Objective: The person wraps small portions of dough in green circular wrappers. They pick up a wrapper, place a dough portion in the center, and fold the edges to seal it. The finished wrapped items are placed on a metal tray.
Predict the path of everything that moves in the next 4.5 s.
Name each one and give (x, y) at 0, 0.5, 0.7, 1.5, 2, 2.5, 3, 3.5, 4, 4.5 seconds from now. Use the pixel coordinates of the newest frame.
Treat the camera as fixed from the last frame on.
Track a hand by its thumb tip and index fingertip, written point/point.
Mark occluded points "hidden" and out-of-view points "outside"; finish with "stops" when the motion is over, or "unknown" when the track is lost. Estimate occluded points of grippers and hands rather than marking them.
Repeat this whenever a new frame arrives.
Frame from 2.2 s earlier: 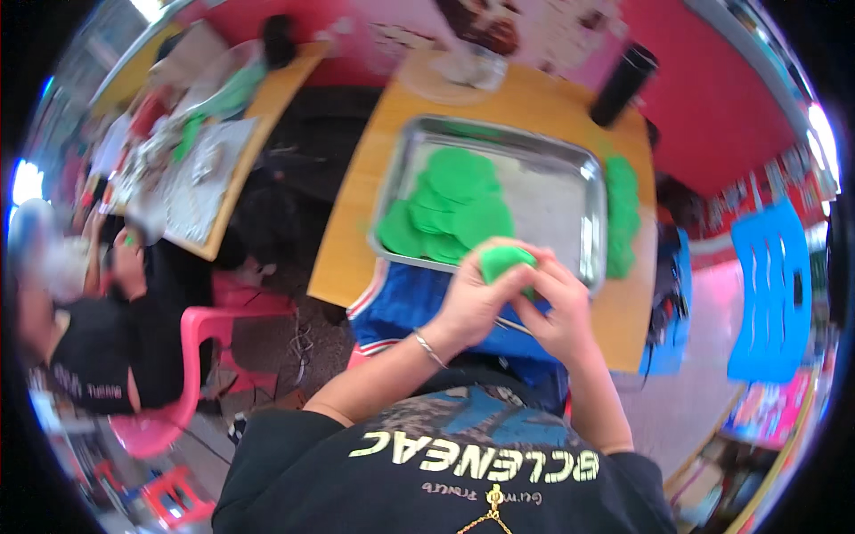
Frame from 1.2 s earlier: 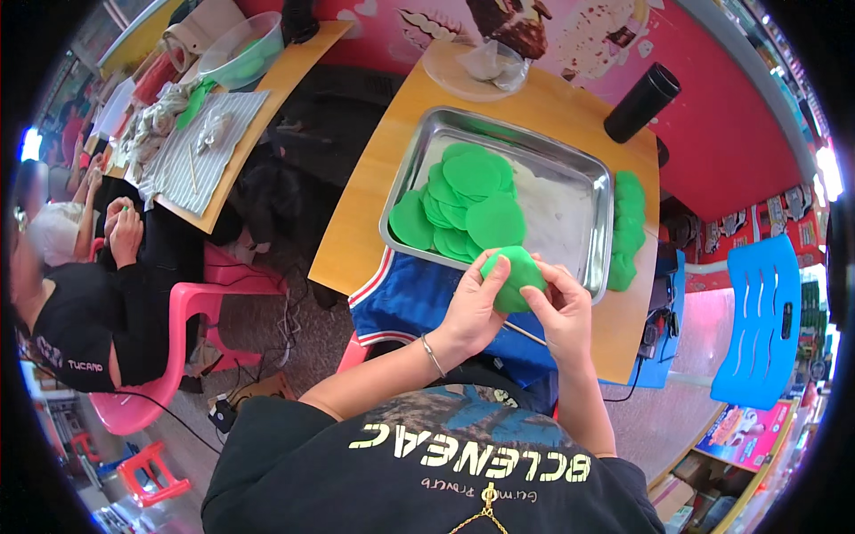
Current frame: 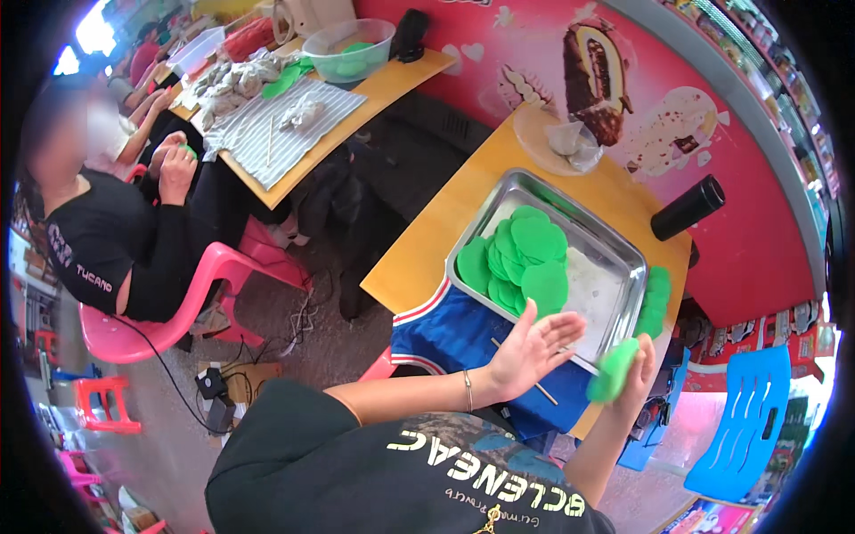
green round wrapper: (613, 370) (568, 360) (603, 388) (634, 360) (631, 370) stops
green round wrapper: (545, 286) (545, 286) (545, 286) (545, 286) (545, 286) (576, 301) (574, 336) (573, 310) (576, 323) (589, 320)
left hand: (529, 300)/(576, 311) (575, 369)/(576, 357) (572, 395)/(575, 381) unknown
right hand: (620, 349)/(615, 361) (584, 368)/(590, 363) (626, 389)/(622, 389) (635, 349)/(644, 343) (541, 278)/(535, 260) (582, 307)/(588, 307) (574, 338)/(578, 337) (569, 329)/(576, 326) (570, 339)/(579, 334) (587, 325)/(610, 317)

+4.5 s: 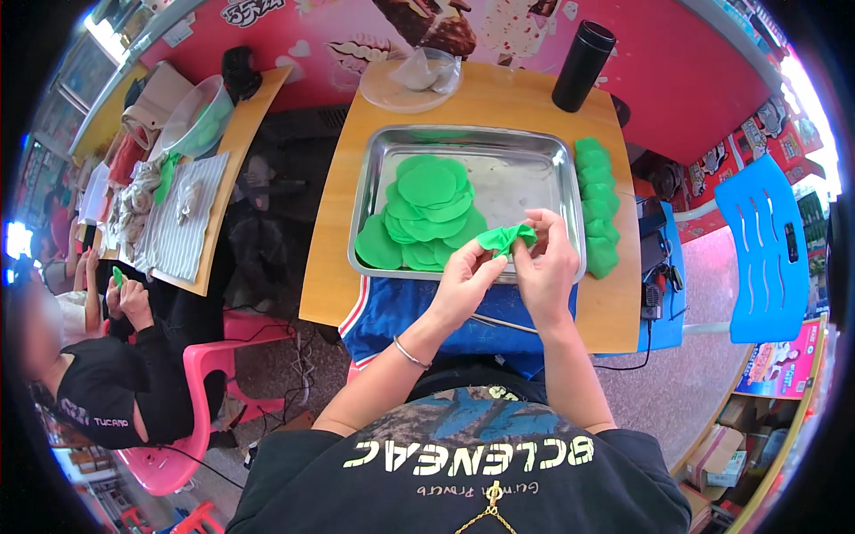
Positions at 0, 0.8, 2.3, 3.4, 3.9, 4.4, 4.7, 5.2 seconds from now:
green round wrapper: (506, 239) (487, 227) (489, 228) (488, 272) (487, 241) (495, 269) (482, 267) (488, 264)
left hand: (507, 258)/(511, 248) (503, 250)/(499, 235) (476, 230)/(476, 230) (456, 278)/(489, 283) (481, 261)/(492, 243) (490, 307)/(484, 289) (474, 283)/(468, 266) (478, 253)/(478, 253)
right hand: (513, 243)/(531, 222) (515, 222)/(509, 208) (513, 228)/(514, 217) (505, 241)/(512, 234) (501, 249)/(512, 237) (508, 235)/(515, 255) (507, 233)/(511, 250) (498, 261)/(504, 249)

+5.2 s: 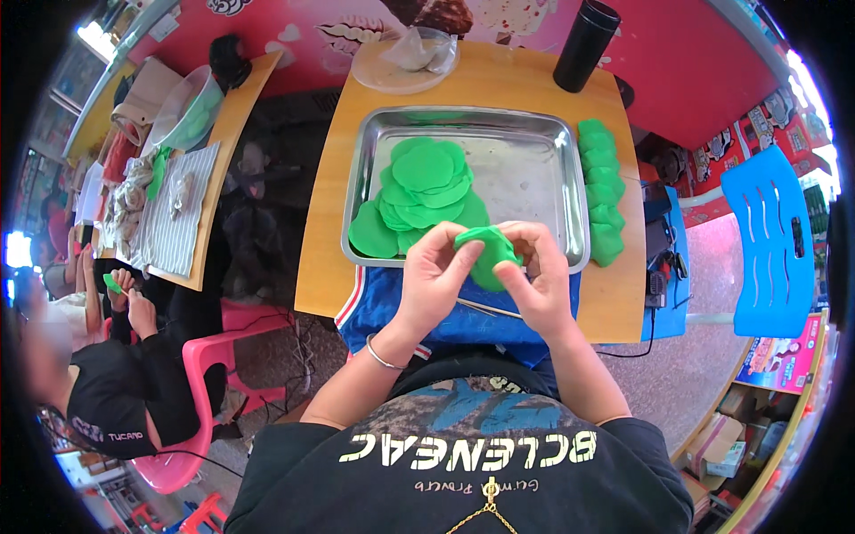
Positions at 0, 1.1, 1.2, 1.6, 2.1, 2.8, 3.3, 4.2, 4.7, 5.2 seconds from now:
green round wrapper: (488, 255) (470, 259) (471, 259) (455, 248) (478, 269) (503, 280) (508, 282) (493, 281) (487, 269) (484, 268)
thin wooden stick: (492, 308) (473, 303) (473, 301) (534, 265) (512, 278) hidden hidden hidden hidden hidden
left hand: (477, 243)/(478, 242) (449, 248)/(451, 244) (449, 251)/(451, 244) (441, 256)/(445, 233) (462, 274)/(473, 262) (468, 294)/(479, 226) (470, 276)/(484, 259) (474, 274)/(477, 271) (469, 266)/(471, 260) (470, 258)/(469, 256)
right hand: (498, 251)/(504, 238) (497, 310)/(492, 299) (498, 312)/(488, 300) (543, 280)/(539, 265) (514, 283)/(509, 267) (504, 300)/(495, 292) (513, 295)/(514, 269) (511, 299)/(503, 280) (511, 296)/(510, 274) (508, 285)/(505, 266)

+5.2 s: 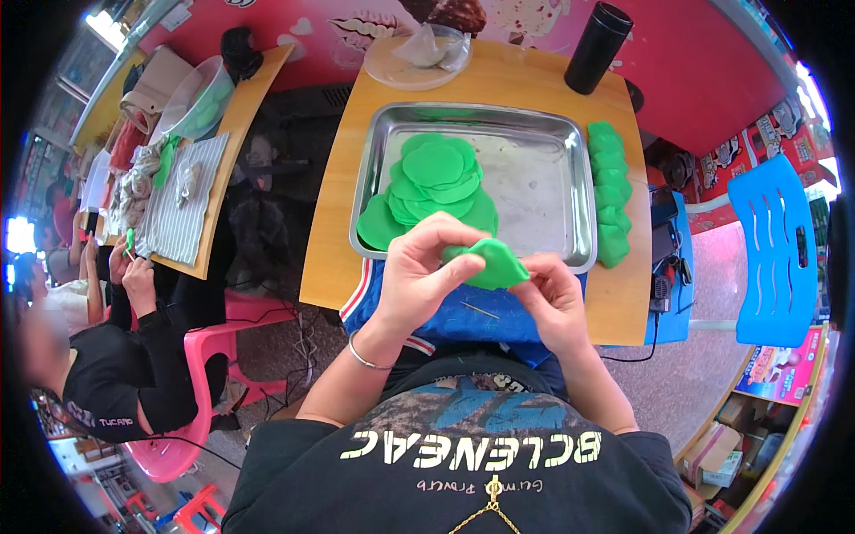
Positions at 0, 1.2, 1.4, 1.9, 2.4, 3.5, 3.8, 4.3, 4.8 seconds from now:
green round wrapper: (493, 264) (443, 243) (465, 262) (541, 250) (533, 239) (539, 237) (503, 259) (479, 287) (449, 298)
thin wooden stick: hidden (484, 287) (501, 290) (519, 304) stops
small clear bag of brown filling: (187, 183) (187, 183) (187, 183) (187, 183) (192, 176) (501, 195) (501, 195) (501, 195) (528, 198)
left hand: (480, 254)/(479, 251) (408, 213)/(427, 208) (451, 232)/(459, 237) (288, 157)/(272, 144) (194, 183)/(193, 183) (509, 236)/(516, 205) (489, 250)/(490, 249) (463, 270)/(464, 269) (470, 246)/(475, 235)
right hand: (516, 283)/(513, 263) (517, 303)/(505, 284) (517, 306)/(507, 282) (539, 259)/(542, 239) (535, 246)/(538, 229) (545, 238)/(542, 226) (514, 259)/(519, 262) (530, 214)/(540, 207) (542, 183)/(533, 191)

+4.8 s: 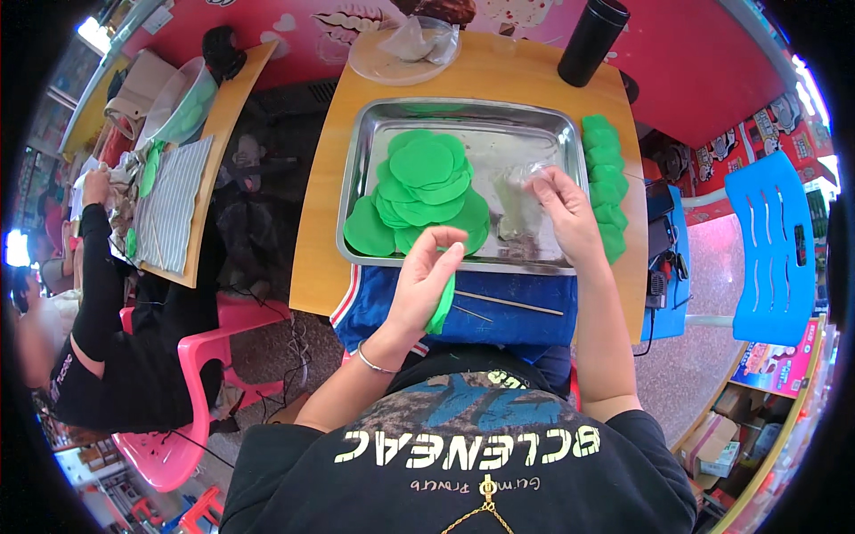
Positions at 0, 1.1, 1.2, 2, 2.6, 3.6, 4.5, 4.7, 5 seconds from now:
green round wrapper: (440, 304) (482, 395) (483, 396) (415, 375) (412, 350) (421, 367) (472, 363) (507, 374) (529, 372)
small clear bag of brown filling: (521, 200) (545, 363) (546, 365) (469, 340) (457, 307) (471, 327) (509, 292) (547, 303) (594, 315)
bunch of clear bags of brown filling: hidden (490, 264) (490, 264) (444, 215) (461, 205) (518, 189) (528, 197) stops
left hand: (460, 250)/(465, 238) (528, 363)/(531, 348) (530, 365)/(533, 349) (468, 330)/(459, 328) (463, 307)/(458, 299) (475, 325)/(470, 319) (483, 283)/(498, 279) (537, 318)/(541, 299) (564, 321)/(567, 301)
right hand: (536, 182)/(526, 190) (603, 256)/(595, 242) (603, 258)/(596, 243) (437, 222)/(432, 198) (466, 193)/(448, 146) (478, 239)/(460, 227) (530, 320)/(519, 286) (567, 309)/(555, 289) (618, 295)/(609, 281)

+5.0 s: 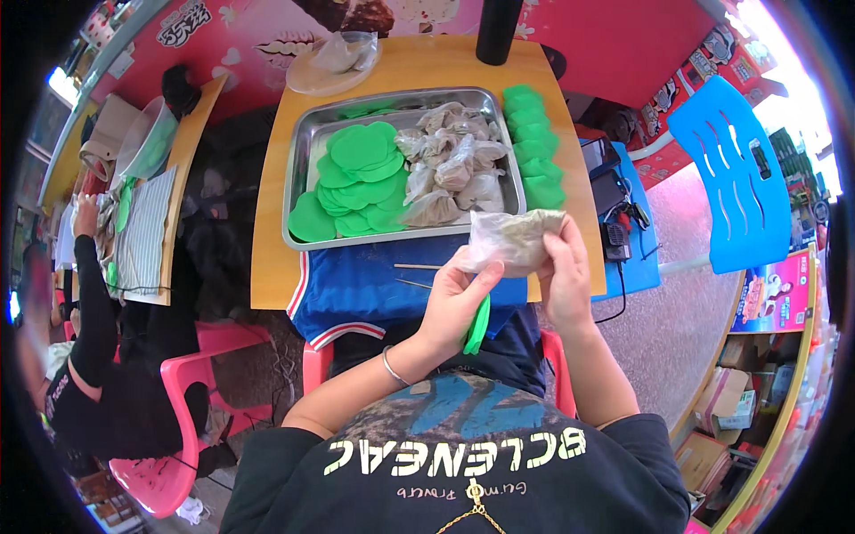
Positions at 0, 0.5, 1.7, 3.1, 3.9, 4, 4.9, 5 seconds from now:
green round wrapper: (477, 326) (495, 333) (435, 255) (427, 260) (417, 255) (418, 255) (433, 255) (440, 259)
small clear bag of brown filling: (514, 240) (545, 268) (520, 222) (479, 240) (467, 260) (470, 259) (480, 246) (485, 247)
left hand: (500, 266)/(501, 248) (533, 282)/(541, 254) (419, 243)/(428, 236) (436, 235)/(431, 243) (431, 241)/(428, 250) (429, 242)/(425, 251) (445, 243)/(443, 245) (454, 250)/(452, 254)
right hand: (551, 229)/(538, 217) (557, 241)/(552, 246) (510, 238)/(502, 210) (460, 258)/(452, 243) (448, 263)/(444, 251) (448, 261)/(445, 255) (461, 258)/(467, 253) (470, 253)/(473, 249)

